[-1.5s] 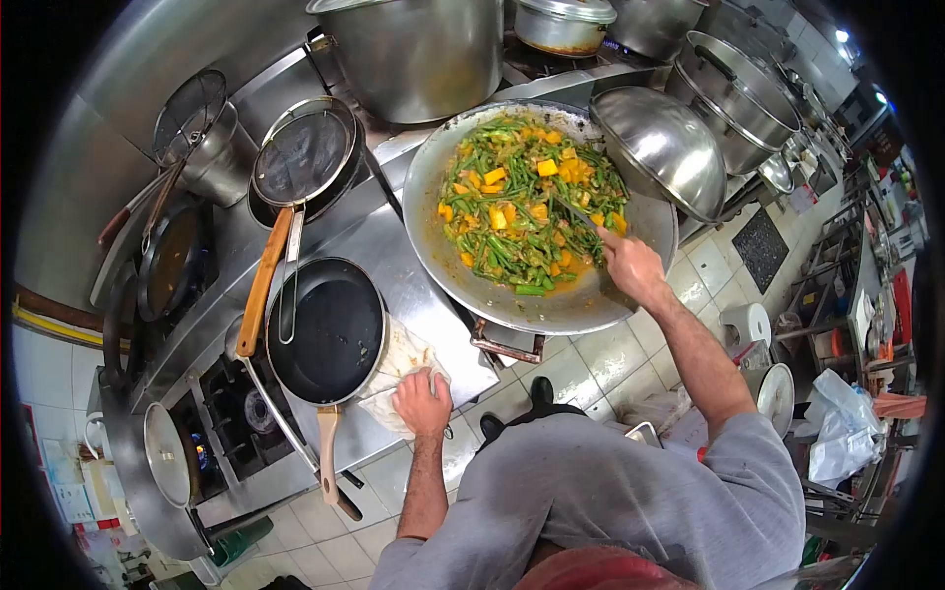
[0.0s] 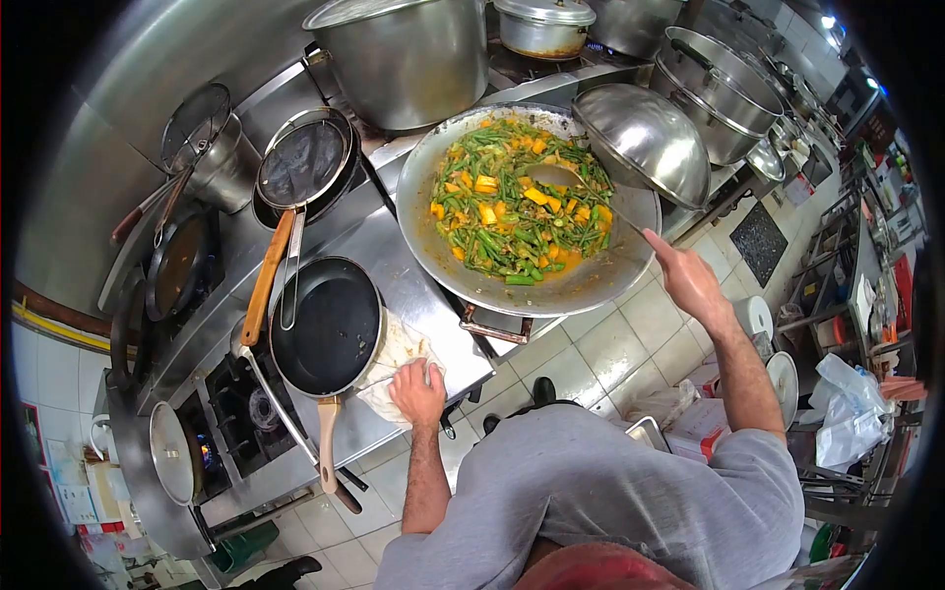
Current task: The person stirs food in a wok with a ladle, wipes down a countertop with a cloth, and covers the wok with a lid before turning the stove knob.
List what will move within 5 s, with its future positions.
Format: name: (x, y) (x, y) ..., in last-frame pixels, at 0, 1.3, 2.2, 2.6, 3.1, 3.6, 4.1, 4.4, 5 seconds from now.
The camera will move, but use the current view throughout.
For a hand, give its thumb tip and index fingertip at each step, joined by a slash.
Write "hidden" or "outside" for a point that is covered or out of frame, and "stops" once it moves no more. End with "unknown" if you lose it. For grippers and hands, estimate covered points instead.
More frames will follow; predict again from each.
long metal ladle: (591, 195) (596, 205) (581, 149) (588, 183) (639, 230) (591, 212) (583, 158) (554, 131) (519, 171)
right hand: (663, 262)/(649, 236) (659, 262)/(642, 236) (621, 175)/(609, 155) (618, 209)/(608, 193) (709, 285)/(698, 259) (637, 241)/(625, 224) (657, 193)/(644, 178) (601, 144)/(588, 135) (594, 185)/(558, 174)

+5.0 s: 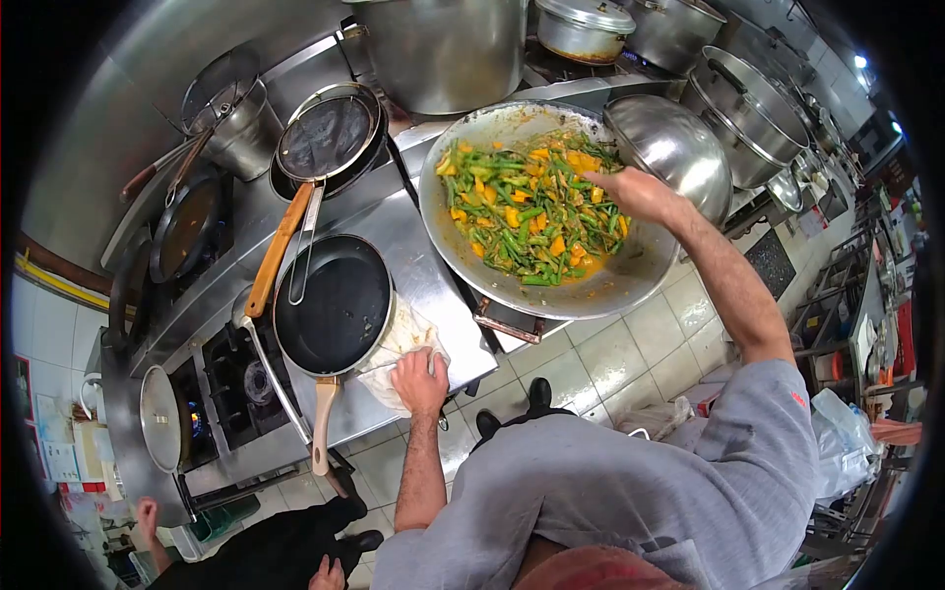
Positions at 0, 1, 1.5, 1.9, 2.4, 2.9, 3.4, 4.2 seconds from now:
long metal ladle: (549, 170) (594, 211) (684, 257) (620, 185) (637, 186) (617, 145) (504, 194) (546, 217)
right hand: (622, 193)/(587, 177) (636, 248)/(625, 233) (739, 298)/(728, 281) (663, 223)/(647, 202) (683, 245)/(672, 222) (652, 197)/(640, 173) (584, 230)/(553, 214) (635, 249)/(608, 225)

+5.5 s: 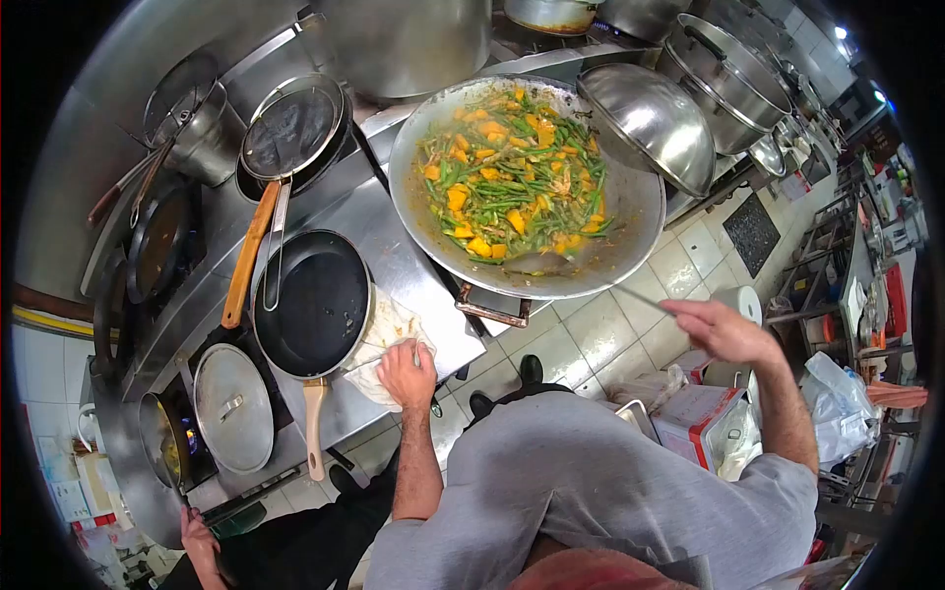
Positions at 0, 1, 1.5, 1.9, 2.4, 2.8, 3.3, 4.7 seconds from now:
long metal ladle: (598, 280) (596, 210) (676, 240) (640, 210) (537, 242) (517, 206) (575, 196) (523, 141)
left hand: (420, 346)/(413, 343) (420, 346)/(414, 343) (421, 347)/(414, 343) (421, 347)/(414, 345) (421, 348)/(414, 345) (420, 347)/(413, 343) (423, 364)/(408, 361) (452, 368)/(435, 359)
right hand: (680, 321)/(666, 304) (641, 242)/(635, 228) (735, 275)/(725, 255) (711, 259)/(698, 237) (628, 286)/(601, 263) (612, 241)/(589, 216) (667, 199)/(645, 185) (584, 158)/(568, 147)

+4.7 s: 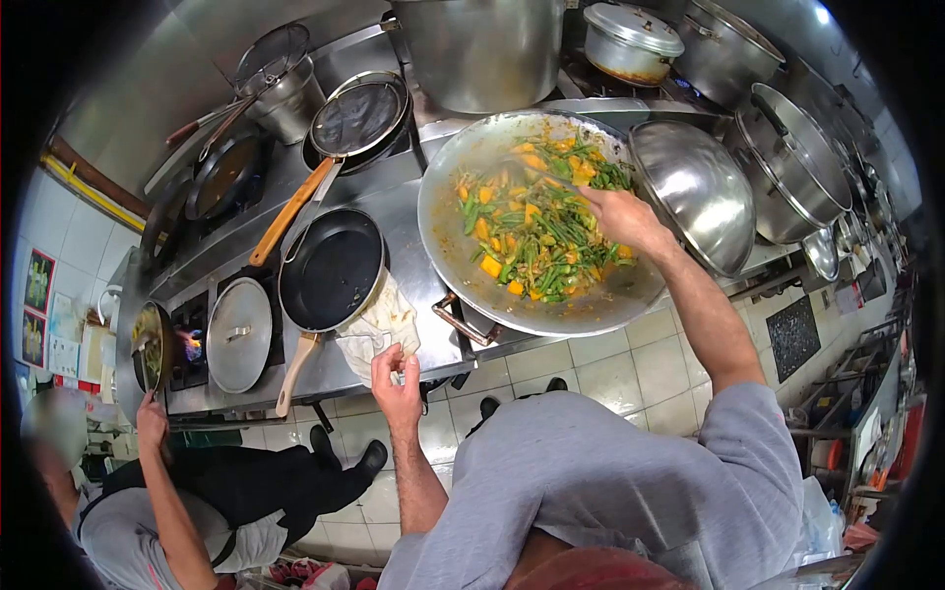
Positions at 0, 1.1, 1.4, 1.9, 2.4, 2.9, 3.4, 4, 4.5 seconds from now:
long metal ladle: (554, 178) (580, 187) (549, 215) (363, 301) (354, 302) (342, 286) stops
domed steel wok lid: (694, 193) (694, 193) (694, 193) (694, 191) (696, 190) (578, 201) (539, 215) (501, 256) hidden
left hand: (412, 360)/(400, 347) (603, 292)/(595, 279) (591, 276)/(588, 282) (411, 347)/(417, 356) (386, 330)/(389, 338) (360, 334)/(371, 331) (424, 499)/(432, 497) (438, 535)/(442, 535) outside
right hand: (594, 206)/(584, 192) (637, 287)/(634, 260) (656, 248)/(650, 211) (729, 148)/(732, 137) (730, 131)/(727, 127) (610, 115)/(601, 99) (557, 148)/(545, 138) (519, 161)/(506, 140) (300, 507)/(281, 500)

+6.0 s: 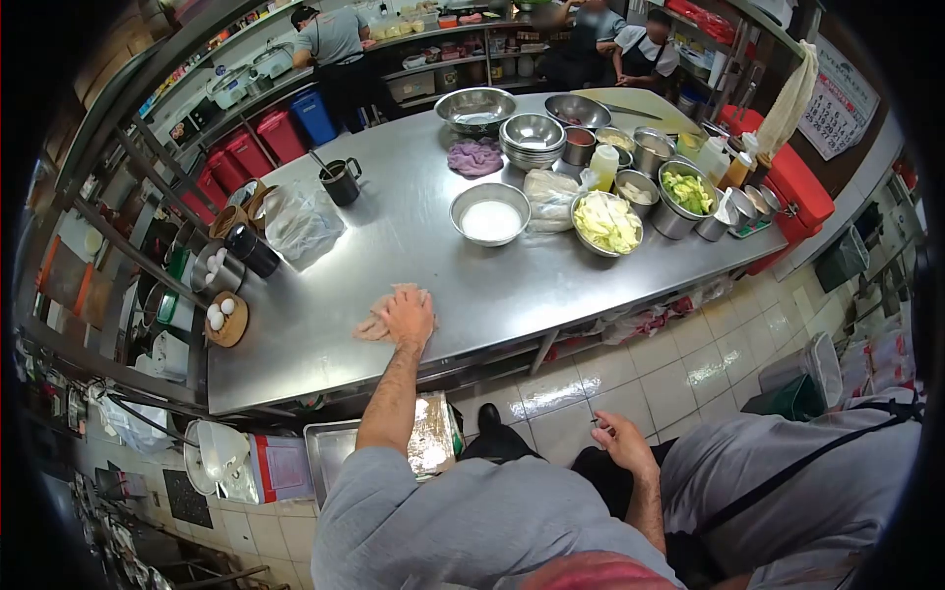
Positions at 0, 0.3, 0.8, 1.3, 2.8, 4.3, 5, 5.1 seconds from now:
tan cleaning cloth: (390, 316) (427, 296) (460, 303) (501, 302) (475, 303) stops
left hand: (428, 295)/(413, 287) (459, 267)/(444, 264) (397, 302)/(385, 294) (417, 472)/(411, 477) (374, 498)/(370, 500) (402, 503)/(395, 502) (398, 498)/(401, 498) (409, 500)/(408, 501)
right hand: (594, 434)/(597, 416) (570, 383)/(572, 360) (466, 320)/(464, 287) (512, 311)/(507, 288) (461, 323)/(472, 292) stops

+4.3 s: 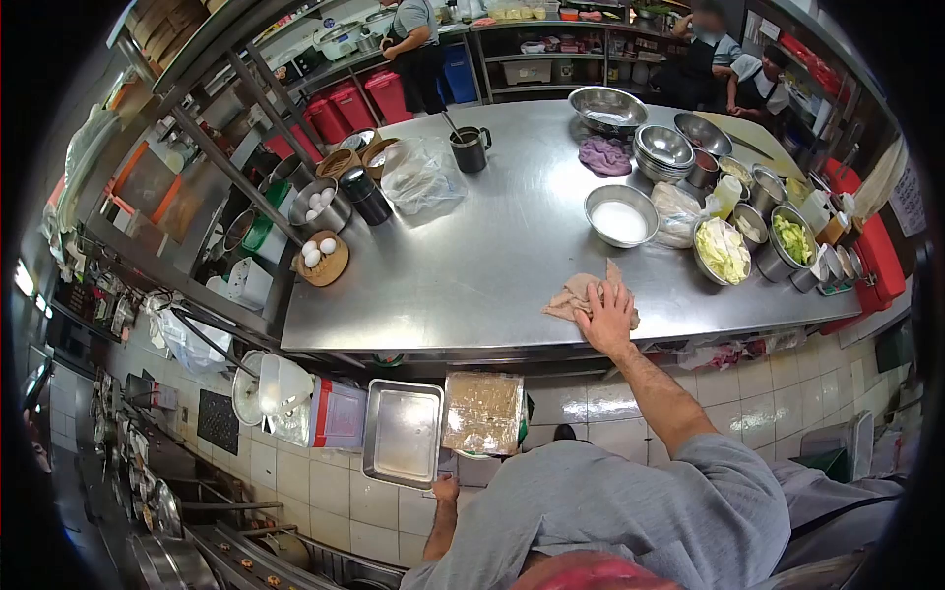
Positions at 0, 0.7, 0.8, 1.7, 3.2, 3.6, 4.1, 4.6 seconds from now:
tan cleaning cloth: (591, 298) (594, 298) (598, 301) (699, 305) (560, 265) (490, 251) (555, 274) (597, 295)
left hand: (458, 477)/(450, 474) (457, 471)/(458, 472) (465, 475)/(463, 476) (502, 420)/(500, 419) (574, 276)/(564, 252) (501, 256)/(491, 238) (570, 284)/(557, 262) (617, 308)/(599, 281)
right hand: (578, 314)/(593, 285) (583, 316)/(598, 289) (586, 314)/(598, 290) (697, 317)/(707, 300) (623, 287)/(624, 270) (676, 185)/(676, 164) outside unknown

